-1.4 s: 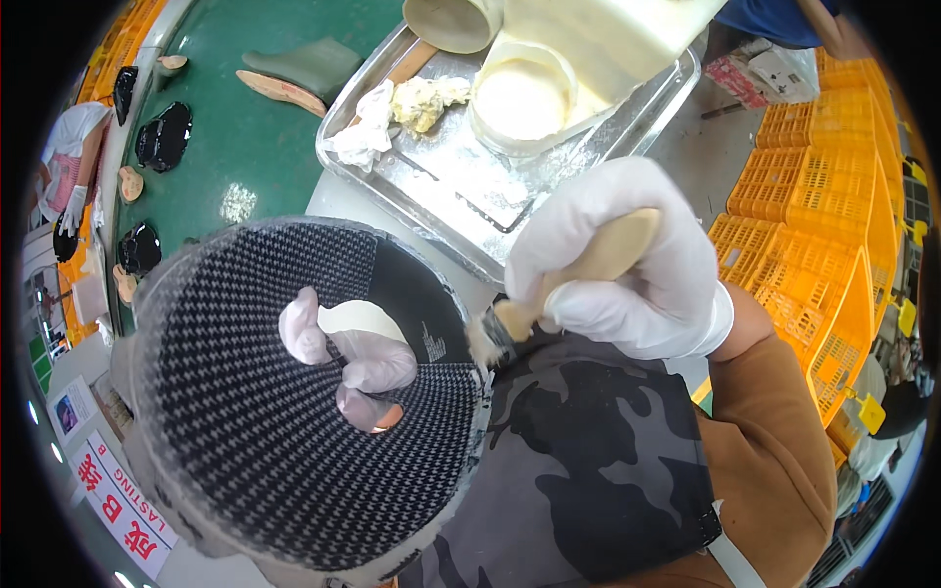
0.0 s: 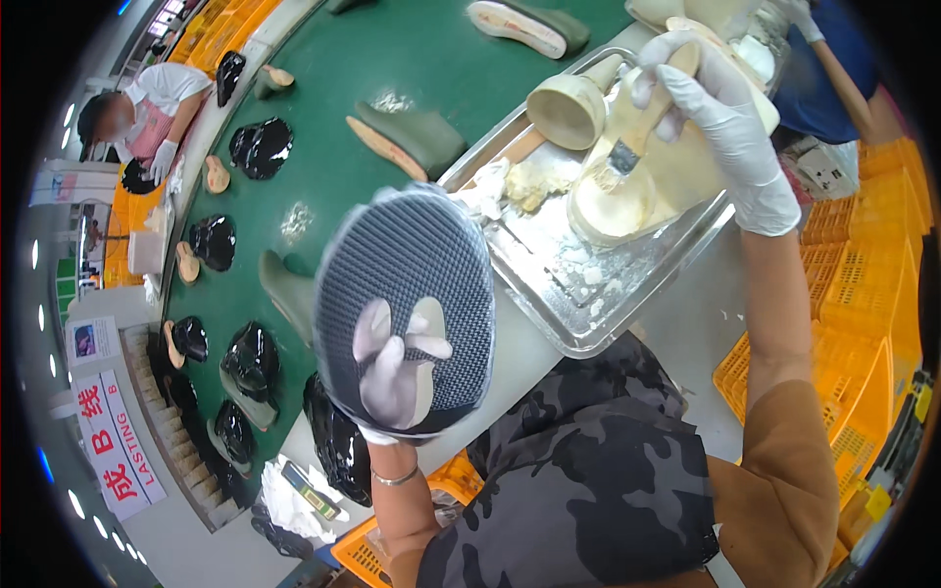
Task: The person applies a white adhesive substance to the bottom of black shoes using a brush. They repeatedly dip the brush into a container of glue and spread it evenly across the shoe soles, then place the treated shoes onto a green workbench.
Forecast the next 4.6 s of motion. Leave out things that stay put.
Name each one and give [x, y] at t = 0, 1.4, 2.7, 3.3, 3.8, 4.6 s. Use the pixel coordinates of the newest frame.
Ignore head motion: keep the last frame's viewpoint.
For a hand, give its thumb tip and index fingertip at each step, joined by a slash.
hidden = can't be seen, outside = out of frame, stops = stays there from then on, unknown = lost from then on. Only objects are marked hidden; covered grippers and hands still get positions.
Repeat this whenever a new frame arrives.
wooden glue brush: [650, 115] [654, 248] [654, 248] [654, 248] [654, 248] [668, 220]
glossy black shoe upper: [404, 312] [443, 341] [456, 339] [293, 293] [299, 289] [301, 299]
crumpled white rag: [482, 191] [482, 191] [508, 252] [476, 209] [477, 195] [492, 171]
left hand: [392, 345]/[379, 297] [409, 399]/[435, 363] [434, 386]/[455, 353] [305, 319]/[291, 289] [287, 322]/[274, 295] [340, 482]/[329, 462]
right hand: [665, 61]/[649, 59] [691, 241]/[710, 219] [532, 278]/[509, 268] [494, 207]/[451, 162] [494, 198]/[465, 179] [695, 234]/[701, 201]

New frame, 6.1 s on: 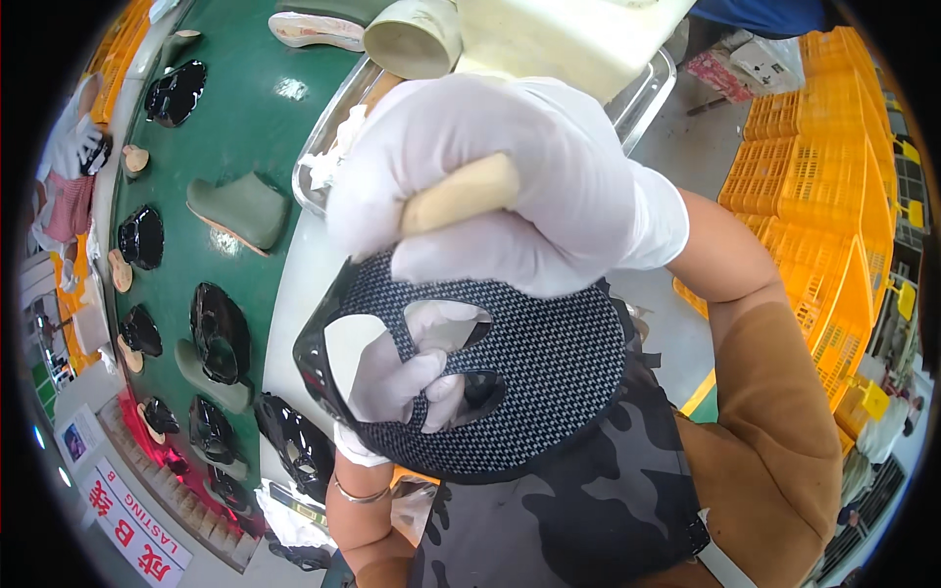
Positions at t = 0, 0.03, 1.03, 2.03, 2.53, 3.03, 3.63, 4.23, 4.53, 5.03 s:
wooden glue brush: [448, 203] [453, 194] [524, 155] [622, 232] [623, 204] [608, 220] [597, 167] [559, 279] [598, 123] [527, 85]
glossy black shoe upper: [463, 365] [463, 365] [426, 355] [390, 308] [367, 284] [362, 309] [408, 321] [367, 378] [431, 319] [385, 262]
left hand: [431, 362]/[464, 324] [431, 365]/[464, 327] [392, 364]/[397, 319] [403, 361]/[346, 304] [374, 342]/[312, 313] [403, 331]/[398, 302] [422, 293]/[281, 213] [354, 318]/[299, 280] [392, 310]/[360, 264] [420, 285]/[348, 235]
right hand: [417, 245]/[417, 215] [418, 241]/[418, 210] [513, 140]/[487, 109] [644, 176]/[628, 156] [635, 142]/[621, 118] [591, 168]/[586, 129] [551, 173]/[558, 126] [534, 274]/[536, 199] [553, 164]/[568, 106] [497, 113]/[503, 73]

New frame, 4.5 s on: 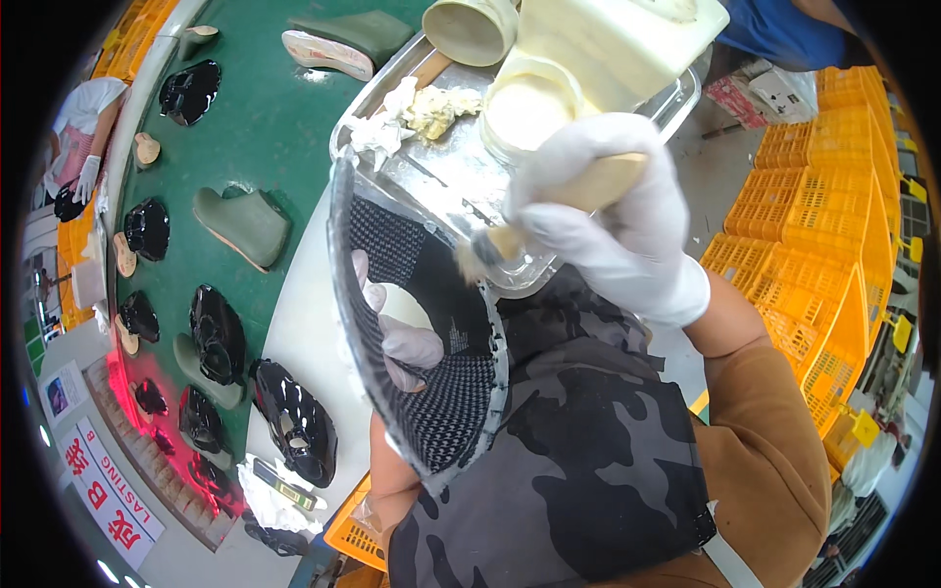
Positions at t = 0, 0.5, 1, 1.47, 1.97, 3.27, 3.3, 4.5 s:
wooden glue brush: [547, 213] [501, 153] outside outside outside outside [590, 3] [536, 88]
glossy black shoe upper: [416, 331] [372, 283] [353, 256] [403, 224] [345, 251] [232, 212] stops
glossy black shoe upper: [294, 422] [294, 422] [294, 422] [294, 422] [294, 422] [294, 422] [294, 422] [238, 393]
left hand: [379, 321]/[352, 274] [402, 309]/[338, 260] [352, 287]/[324, 248] [374, 283]/[370, 246] [305, 255]/[301, 217] [228, 394]/[206, 374] [239, 422]/[215, 401] [244, 414]/[215, 376]
right hand: [528, 214]/[547, 161] [485, 153]/[492, 115] outside outside outside outside outside [533, 98]/[531, 81]

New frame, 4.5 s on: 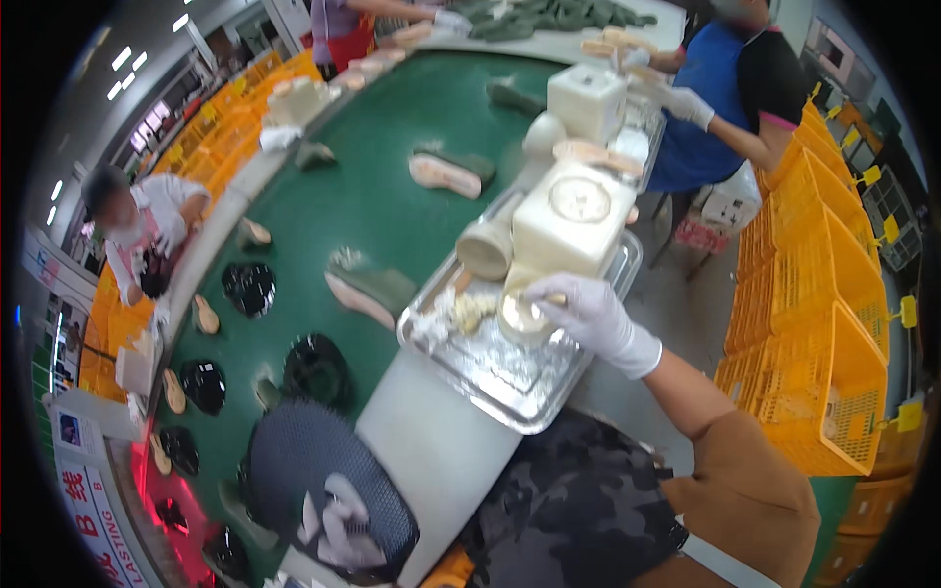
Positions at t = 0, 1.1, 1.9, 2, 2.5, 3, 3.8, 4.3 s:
wooden glue brush: [541, 298] [552, 295] [535, 322] [548, 311] [542, 316] [555, 332] [526, 291] [523, 310]
glossy black shoe upper: [326, 492] [475, 429] [489, 426] [485, 427] [468, 425] [450, 416] [436, 388] [421, 396]
left hand: [325, 511]/[302, 480] [459, 431]/[477, 405] [472, 427]/[490, 409] [468, 429]/[484, 413] [446, 437]/[451, 408] [442, 448]/[423, 418] [439, 430]/[401, 400] [433, 434]/[394, 411]
right hand: [540, 305]/[537, 294] [558, 282]/[552, 285] [512, 345]/[513, 329] [523, 332]/[523, 314] [556, 311]/[546, 305] [582, 320]/[569, 318] [558, 259]/[543, 261] [530, 300]/[533, 283]

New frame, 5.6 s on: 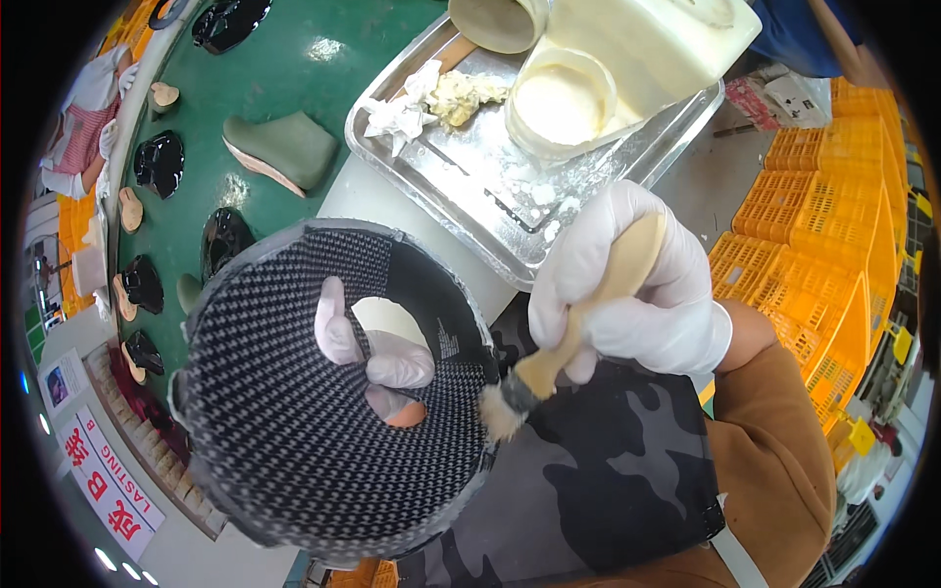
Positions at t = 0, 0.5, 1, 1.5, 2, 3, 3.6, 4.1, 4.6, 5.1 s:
wooden glue brush: [573, 326] [546, 188] [600, 49] [595, 61] [591, 39] [590, 27] [585, 121] [649, 147] [624, 177] [623, 141]
glossy black shoe upper: [338, 390] [282, 331] [241, 335] [219, 258] [254, 105] [273, 147] stops
glossy black shoe upper: [286, 420] [286, 420] [286, 420] [286, 420] [286, 420] [275, 432] [260, 452] [494, 319] [498, 314] [491, 323]
left hand: [396, 362]/[362, 389] [321, 353]/[264, 351] [290, 357]/[258, 342] [217, 302]/[204, 280] [288, 124]/[254, 109] [305, 433]/[278, 400] [287, 414]/[275, 371] [455, 316]/[484, 273] [462, 317]/[492, 270] [453, 326]/[469, 276]
right hand: [595, 316]/[578, 263] [535, 184]/[552, 150] outside [628, 26]/[648, 27] [600, 22]/[602, 12] outside [596, 125]/[584, 116] [683, 165]/[617, 104] [576, 208]/[583, 167] [607, 146]/[596, 126]

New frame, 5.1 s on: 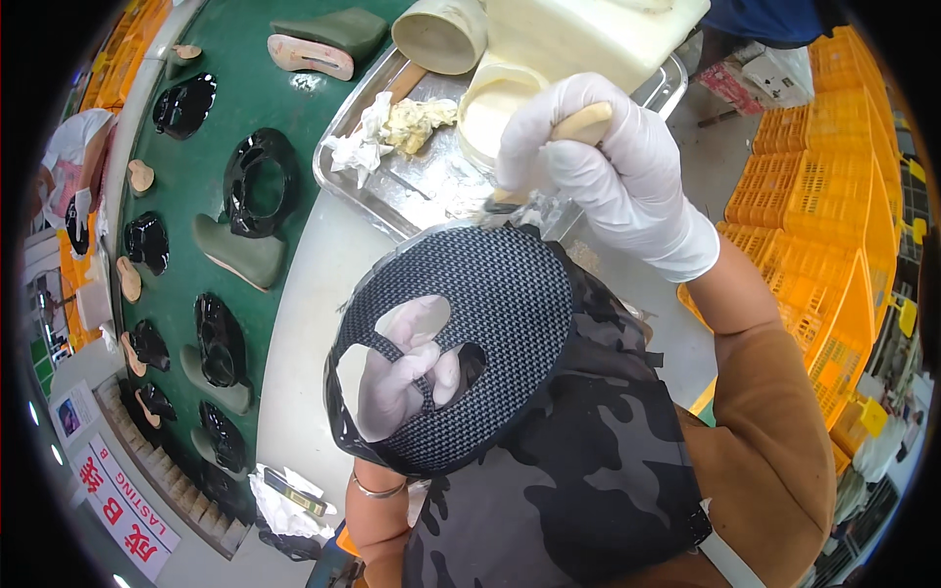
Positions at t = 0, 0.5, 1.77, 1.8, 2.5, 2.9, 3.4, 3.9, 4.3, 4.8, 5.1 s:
wooden glue brush: [547, 154] [569, 194] [481, 200] [485, 217] [482, 238] [520, 294] [518, 311] [472, 152] [535, 1] [541, 7] [548, 11]
glossy black shoe upper: [448, 350] [403, 329] [300, 342] [292, 347] [328, 403] [324, 415] [327, 416] [286, 334] [198, 111] [272, 2] [316, 24]
left hand: [425, 352]/[441, 302] [409, 358]/[385, 300] [352, 354]/[303, 330] [348, 356]/[301, 330] [358, 363]/[322, 370] [359, 385]/[320, 360] [375, 392]/[343, 389] [343, 352]/[290, 333] [289, 226]/[247, 166] [311, 43]/[297, 28] [327, 31]/[313, 29]
right hand: [527, 163]/[519, 143] [598, 176]/[578, 161] [499, 177]/[496, 136] [493, 191]/[490, 151] [458, 248]/[470, 208] [535, 240]/[524, 200] [512, 283]/[510, 235] [479, 134]/[491, 88] outside outside [546, 1]/outside

